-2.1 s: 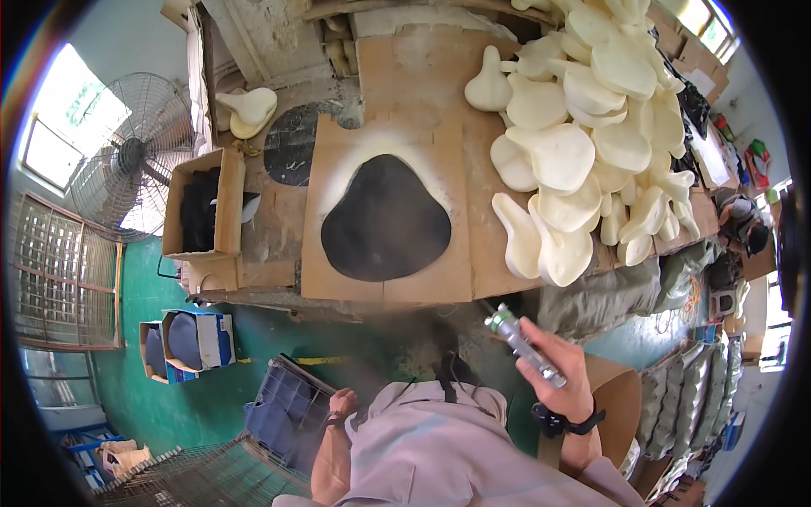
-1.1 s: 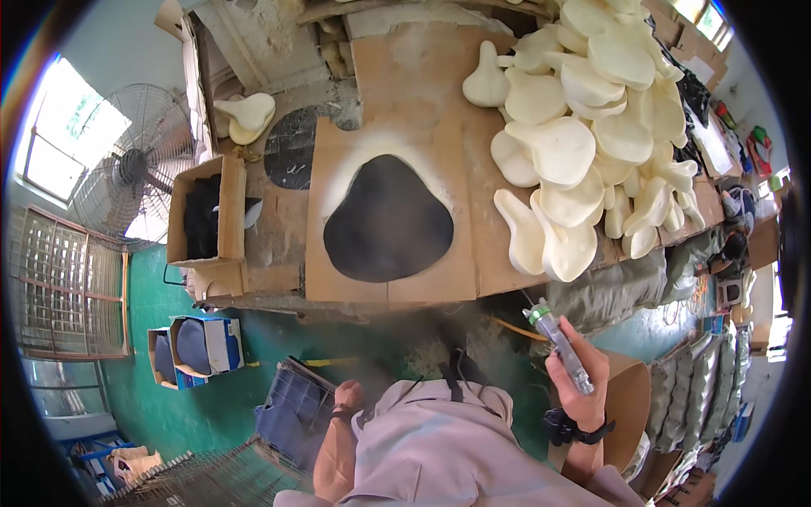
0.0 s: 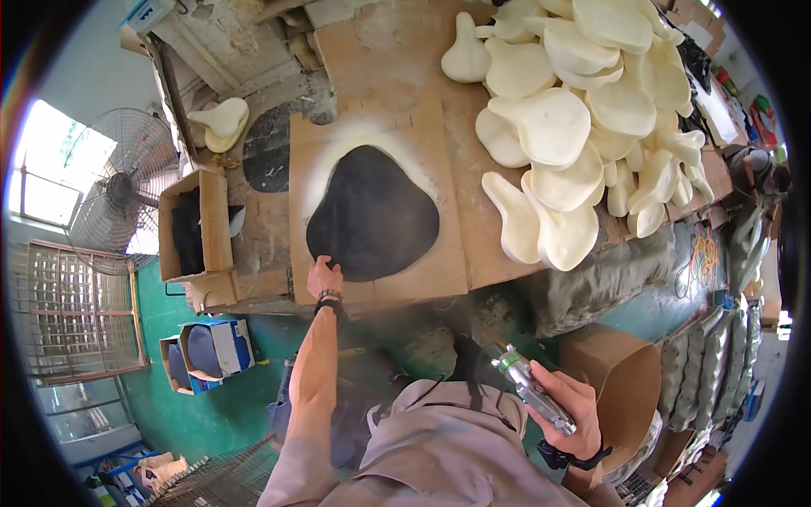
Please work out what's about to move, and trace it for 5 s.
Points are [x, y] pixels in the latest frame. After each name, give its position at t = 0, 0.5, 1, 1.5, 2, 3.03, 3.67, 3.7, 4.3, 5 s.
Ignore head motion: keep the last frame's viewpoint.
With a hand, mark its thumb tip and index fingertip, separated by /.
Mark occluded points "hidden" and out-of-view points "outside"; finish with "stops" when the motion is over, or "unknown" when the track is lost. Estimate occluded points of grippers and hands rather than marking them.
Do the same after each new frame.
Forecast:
metal spray gun: [530, 389] [537, 366] [534, 359] [503, 353] [468, 346] [388, 389] [394, 388] [397, 389] [429, 387] [513, 367]
black saddle cover: [373, 217] [375, 214] [364, 188] [295, 160] [313, 387] [437, 489] [430, 486] [430, 486] [430, 486] hidden
left hand: [337, 267]/[328, 259] [333, 259]/[326, 258] [313, 182]/[311, 178] [215, 211]/[227, 197] [317, 402]/[302, 404] [458, 488]/[454, 483] [452, 421]/[454, 419] [442, 418]/[445, 416] [409, 411]/[411, 413] [356, 390]/[358, 386]
right hand: [540, 419]/[535, 365] [539, 387]/[542, 338] [541, 382]/[538, 333] [519, 379]/[505, 328] [487, 358]/[456, 332] [398, 393]/[381, 387] [404, 390]/[391, 387] [405, 392]/[392, 387] [445, 394]/[411, 378] [511, 384]/[512, 343]

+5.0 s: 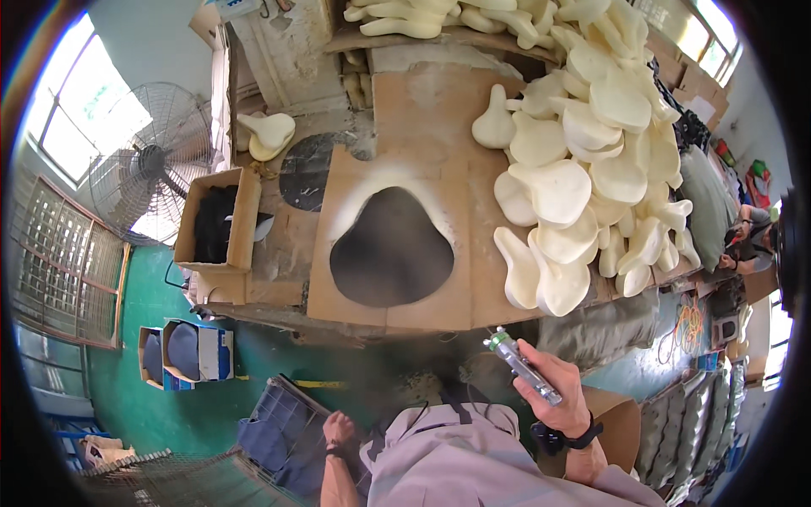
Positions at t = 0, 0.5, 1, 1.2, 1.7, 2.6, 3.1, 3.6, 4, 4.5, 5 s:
metal spray gun: [522, 366] [517, 390] [556, 372] [555, 360] [516, 347] [523, 367] [542, 364] [550, 396] [563, 374] [550, 386] [501, 364]
left hand: [344, 415]/[345, 411] [350, 412]/[349, 406] [370, 320]/[369, 299] [372, 320]/[372, 301] [372, 319]/[372, 304] [355, 420]/[354, 417] [356, 401]/[355, 395] [355, 397]/[353, 392] [354, 341]/[352, 335] [353, 292]/[348, 287] [358, 268]/[354, 271]
right hand: [519, 384]/[524, 344] [529, 405]/[514, 365] [552, 389]/[557, 350] [549, 376]/[557, 338] [516, 365]/[518, 319] [522, 385]/[523, 344] [537, 380]/[543, 337] [555, 407]/[549, 366] [553, 393]/[559, 356] [546, 406]/[548, 366] [505, 381]/[499, 343]

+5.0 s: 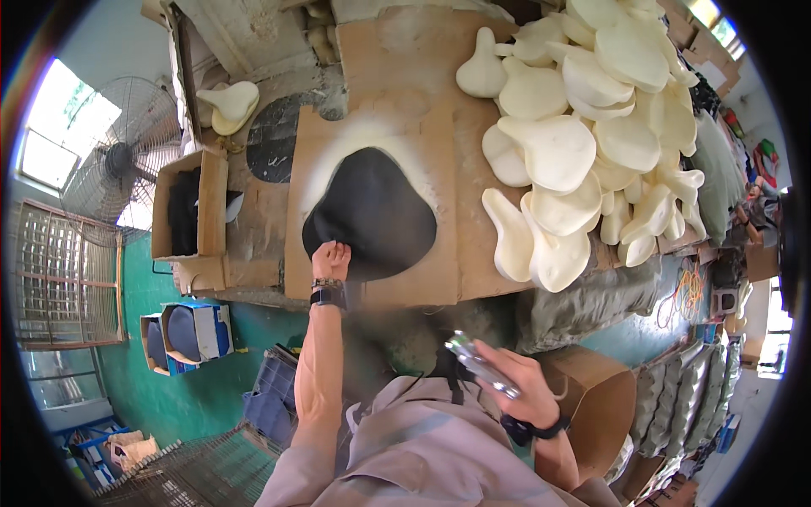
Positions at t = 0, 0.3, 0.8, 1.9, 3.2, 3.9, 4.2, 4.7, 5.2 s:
metal spray gun: [480, 364] [407, 273] [406, 251] [403, 354] [398, 387] [472, 434] [487, 411] [464, 401] [498, 413]
black saddle cover: [370, 215] [364, 183] [279, 161] [344, 465] [348, 455] hidden hidden hidden hidden
left hand: [332, 241]/[329, 245] [337, 192]/[337, 189] [218, 221]/[216, 176] [356, 469]/[350, 466] [334, 392]/[328, 387] [371, 291]/[359, 264] [370, 292]/[355, 266] [336, 357]/[331, 350] [346, 385]/[344, 382]
right hand: [485, 381]/[479, 342] [411, 285]/[409, 269] [412, 260]/[411, 247] [412, 360]/[398, 351] [415, 392]/[384, 371] [464, 443]/[479, 413] [481, 425]/[496, 390] [481, 431]/[464, 378] [498, 430]/[499, 391]

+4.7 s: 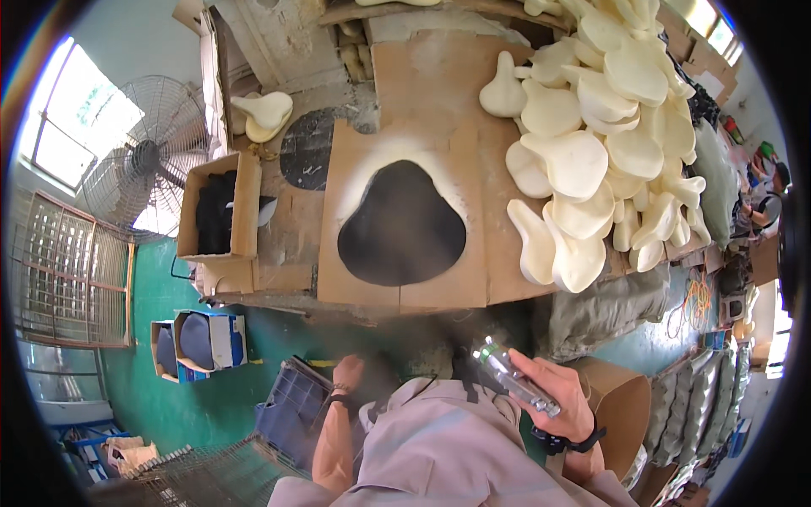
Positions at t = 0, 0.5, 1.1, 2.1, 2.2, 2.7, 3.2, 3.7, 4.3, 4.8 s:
metal spray gun: [513, 378] [542, 390] [550, 343] [524, 375] [524, 371] [542, 364] [530, 394] [554, 383] [454, 331] [425, 262]
black saddle cover: [402, 228] [402, 228] [402, 228] [402, 228] [402, 228] [402, 228] [402, 228] [402, 228] [408, 220] [388, 178]
left hand: [362, 365]/[356, 358] [369, 394]/[366, 392] [362, 378]/[359, 375] [364, 377]/[361, 371] [364, 377]/[361, 371] [366, 378]/[365, 376] [354, 331]/[353, 326] [358, 273]/[350, 266] [371, 227]/[369, 231] [334, 149]/[336, 148]
right hand: [529, 408]/[514, 353] [543, 408]/[544, 367] [544, 359]/[554, 320] [529, 388]/[530, 347] [527, 386]/[528, 345] [540, 382]/[545, 340] [533, 403]/[537, 365] [549, 398]/[559, 359] [457, 342]/[453, 313] [434, 269]/[430, 263]

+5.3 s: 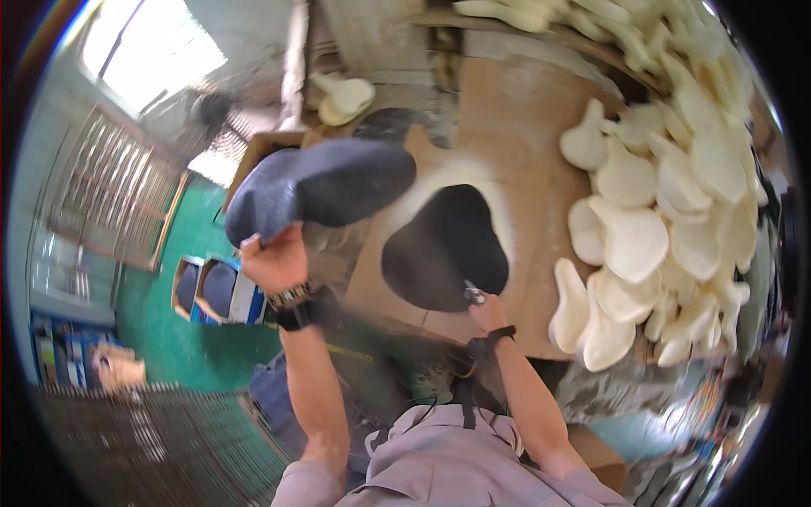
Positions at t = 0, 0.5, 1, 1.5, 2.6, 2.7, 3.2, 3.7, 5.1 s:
metal spray gun: [474, 294] [464, 379] [426, 381] [425, 381] [434, 403] [444, 404] [524, 416] [505, 422] [516, 411]
black saddle cover: [317, 185] [260, 401] [280, 438] [327, 417] [313, 414] [313, 414] hidden hidden hidden
left hand: [251, 237]/[253, 222] [286, 413]/[281, 399] [303, 443]/[301, 441] [366, 410]/[369, 410] [347, 385]/[347, 382] [338, 379]/[337, 374] [350, 391]/[353, 389] [359, 374]/[363, 371] [358, 386]/[360, 382]
right hand: [475, 307]/[474, 292] [468, 388]/[457, 369] [430, 392]/[425, 376] [428, 385]/[421, 376] [444, 411]/[429, 390] [449, 416]/[440, 389] [514, 430]/[534, 398] [512, 445]/[513, 397] [518, 425]/[527, 385]

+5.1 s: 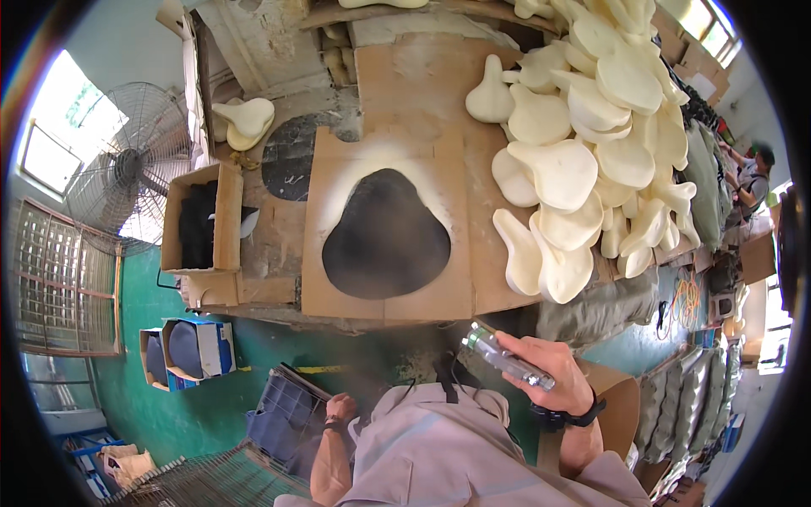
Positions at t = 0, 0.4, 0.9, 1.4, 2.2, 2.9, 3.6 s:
metal spray gun: [504, 357] [521, 373] [521, 357] [533, 366] [524, 380] [516, 369] [485, 372]
black saddle cover: [387, 237] [387, 237] [387, 237] [387, 237] [387, 237] [391, 235] [276, 264]
left hand: [347, 394]/[348, 390] [352, 398]/[352, 393] [356, 393]/[356, 393] [354, 397]/[355, 392] [342, 308]/[339, 302] [345, 261]/[343, 261] [244, 312]/[242, 289]
right hand: [512, 371]/[506, 330] [526, 384]/[520, 345] [519, 376]/[521, 333] [532, 386]/[531, 344] [529, 396]/[528, 357] [520, 387]/[522, 347] [489, 386]/[479, 356]

